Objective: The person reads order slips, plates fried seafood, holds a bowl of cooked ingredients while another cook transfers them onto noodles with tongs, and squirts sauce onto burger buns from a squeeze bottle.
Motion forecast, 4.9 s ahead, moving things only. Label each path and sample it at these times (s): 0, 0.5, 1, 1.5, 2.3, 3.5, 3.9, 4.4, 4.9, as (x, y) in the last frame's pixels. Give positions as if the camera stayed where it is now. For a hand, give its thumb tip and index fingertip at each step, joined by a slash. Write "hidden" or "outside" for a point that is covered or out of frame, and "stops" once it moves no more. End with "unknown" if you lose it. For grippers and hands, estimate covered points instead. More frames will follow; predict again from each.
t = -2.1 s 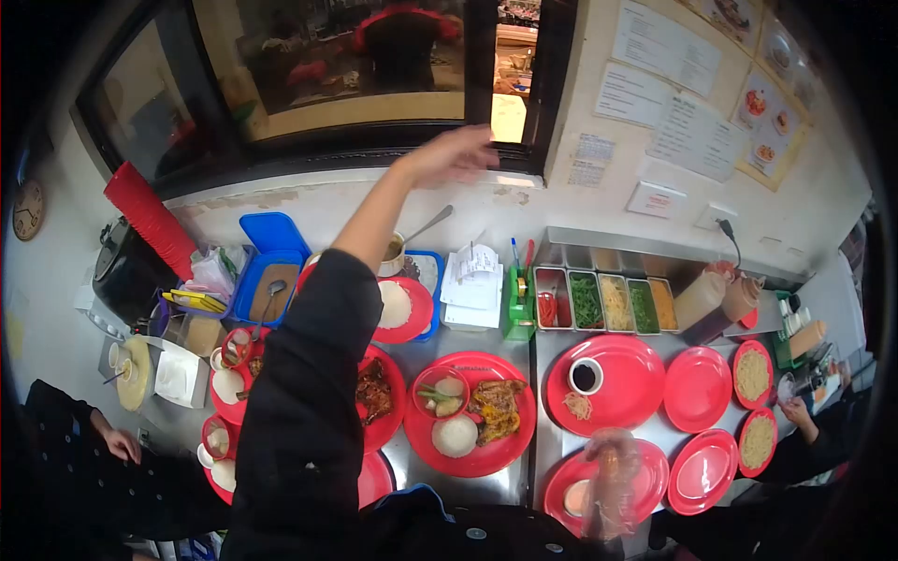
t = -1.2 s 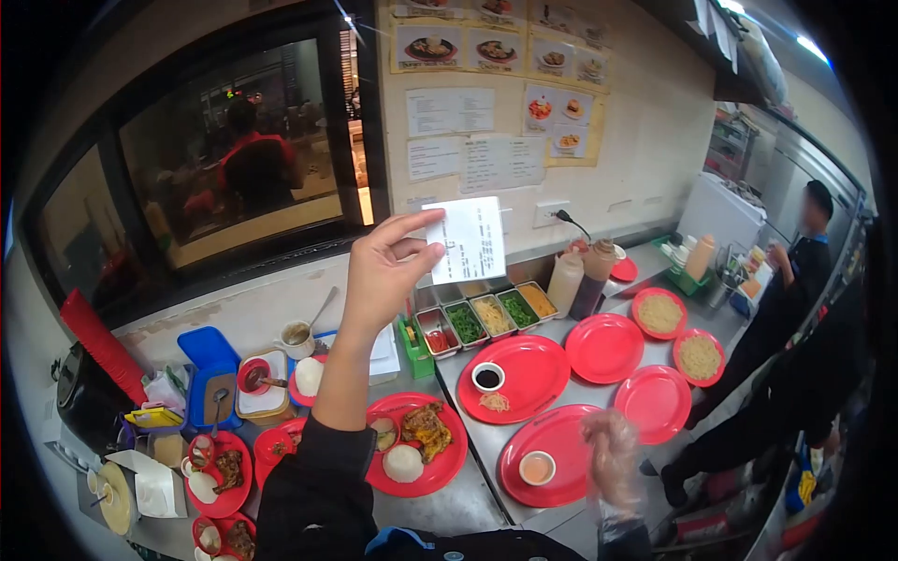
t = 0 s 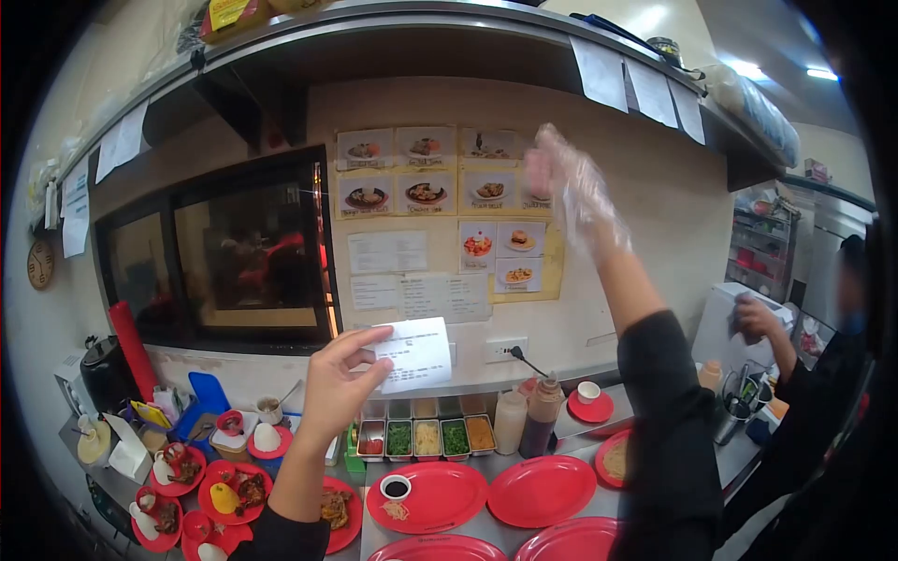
printed order receipt: (414, 355) (363, 379) (363, 401) hidden hidden hidden hidden hidden hidden
short handwritten order slip: (600, 73) (482, 285) (373, 450) (354, 467) (410, 511) (451, 496) (472, 492) (466, 498) (477, 483)
left hand: (393, 363)/(391, 329) (343, 372)/(343, 348) (351, 412)/(349, 396) (346, 437)/(351, 428) (348, 439)/(350, 445) (436, 456)/(440, 458) (442, 455)/(443, 452) (454, 468)/(453, 457) (459, 444)/(459, 436)
right hand: (557, 128)/(543, 144) (503, 340)/(492, 333) (421, 464)/(426, 452) (374, 457)/(377, 449) (427, 502)/(434, 497) (469, 483)/(471, 474) (485, 480)/(486, 472) (478, 483)/(479, 475) (491, 467)/(491, 461)

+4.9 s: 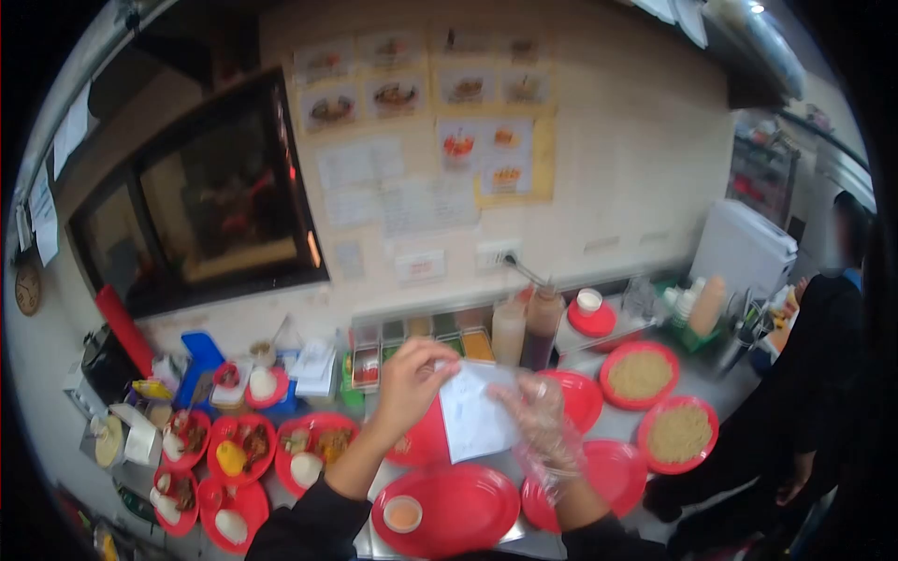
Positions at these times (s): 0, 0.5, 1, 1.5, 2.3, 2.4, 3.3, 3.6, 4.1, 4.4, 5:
short handwritten order slip: (478, 410) (500, 279) outside hidden hidden hidden outside outside hidden hidden hidden
printed order receipt: hidden hidden hidden (309, 351) (304, 275) (322, 256) (478, 178) (490, 208) (491, 304) (470, 325) (456, 339)
long handwritten order slip: hidden (696, 4) (696, 4) hidden hidden hidden (699, 9) (719, 56) (598, 323) (559, 346) (533, 358)
left hand: (454, 364)/(453, 353) (442, 264)/(433, 238) (348, 314)/(337, 288) (295, 357)/(293, 351) (276, 280)/(276, 263) (291, 254)/(296, 232) (440, 167)/(438, 131) (454, 203)/(451, 167) (460, 303)/(464, 267) (430, 324)/(438, 287) (415, 333)/(424, 301)
right hand: (494, 388)/(494, 381) (533, 284)/(529, 277) outside (614, 26)/(599, 24) (624, 224)/(623, 227) (626, 217)/(619, 217) (705, 27)/(686, 31) (704, 91)/(705, 84) (600, 375)/(603, 362) (568, 394)/(576, 383) (548, 403)/(556, 395)

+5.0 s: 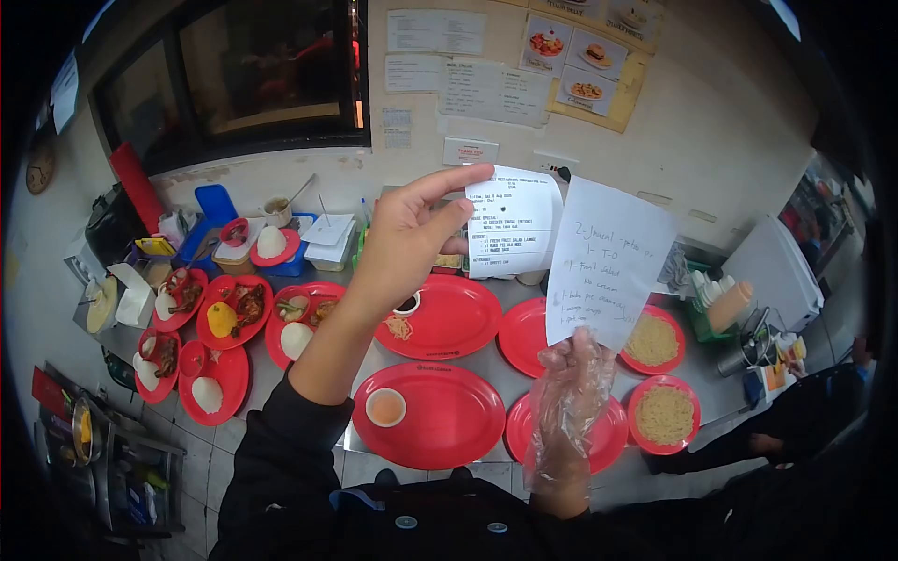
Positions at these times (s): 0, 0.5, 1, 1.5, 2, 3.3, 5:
printed order receipt: (511, 222) (506, 225) (483, 192) (512, 270) hidden hidden hidden
long handwritten order slip: (606, 265) (598, 265) (534, 272) (507, 326) (468, 307) (465, 320) (814, 148)
left hand: (469, 200)/(488, 167) (470, 202)/(489, 173) (489, 227)/(490, 195) (481, 286)/(482, 260) (449, 277)/(453, 264) (360, 264)/(353, 265) (643, 259)/(639, 227)
right hand: (584, 327)/(592, 322) (580, 329)/(581, 317) (528, 337)/(532, 313) (540, 316)/(536, 302) (492, 305)/(491, 298) (491, 320)/(497, 312) (800, 172)/(804, 159)

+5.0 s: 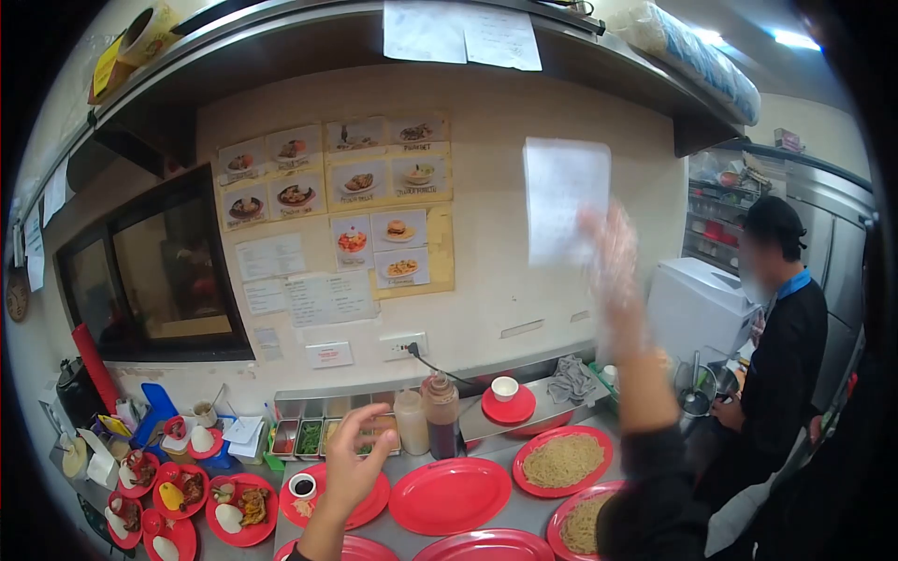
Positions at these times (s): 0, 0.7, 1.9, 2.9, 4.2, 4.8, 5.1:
long handwritten order slip: (567, 201) (561, 48) hidden hidden hidden hidden hidden
left hand: (393, 433)/(384, 407) (310, 492)/(297, 471) unknown
right hand: (589, 233)/(593, 211) (583, 43)/(596, 51) unknown

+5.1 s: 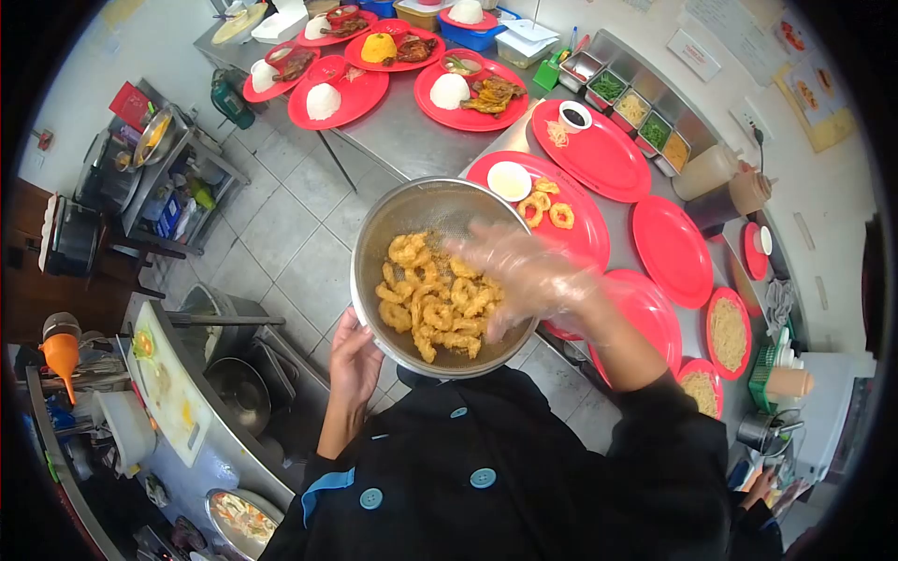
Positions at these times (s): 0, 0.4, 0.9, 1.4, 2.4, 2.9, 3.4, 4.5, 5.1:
steel strainer bowl for calamari: (445, 278) (459, 283) (466, 287) (437, 283) (448, 283) (444, 273) (459, 269) (439, 271) (441, 280)
fried calamari rings: (438, 299) (444, 304) (461, 313) (427, 309) (572, 233) (572, 238) (572, 238) (572, 238) (557, 222)
left hand: (367, 323)/(370, 296) (379, 323)/(381, 303) (387, 327)/(389, 311) (357, 335)/(359, 306) (367, 331)/(367, 309) (362, 321)/(363, 303) (379, 315)/(378, 298) (360, 328)/(358, 310) (362, 337)/(363, 312)
right hand: (499, 294)/(473, 226) (509, 319)/(476, 273) (534, 303)/(521, 265) (529, 248)/(541, 188) (576, 241)/(581, 207) (564, 243)/(588, 200) (519, 317)/(503, 285) (565, 174)/(557, 160) (560, 240)/(571, 231)

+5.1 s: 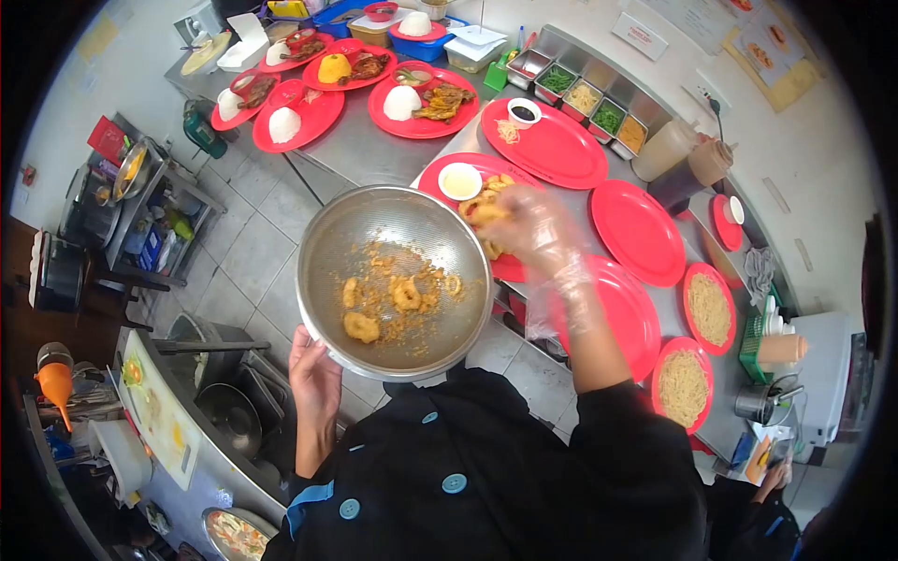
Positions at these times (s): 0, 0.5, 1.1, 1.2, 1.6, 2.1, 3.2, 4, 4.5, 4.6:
steel strainer bowl for calamari: (394, 282) (398, 281) (379, 288) (376, 289) (363, 294) (370, 292) (362, 297) outside outside outside
fried calamari rings: (491, 210) (512, 211) (494, 221) (492, 223) (472, 234) (472, 234) (472, 234) hidden hidden hidden
right hand: (500, 229)/(510, 219) (464, 262)/(451, 239) (468, 217)/(465, 203) (471, 217)/(468, 206) (380, 305)/(375, 276) (383, 299)/(388, 284) (460, 202)/(468, 190) (266, 327)/(249, 322) (215, 462)/(204, 464) (210, 478)/(201, 481)

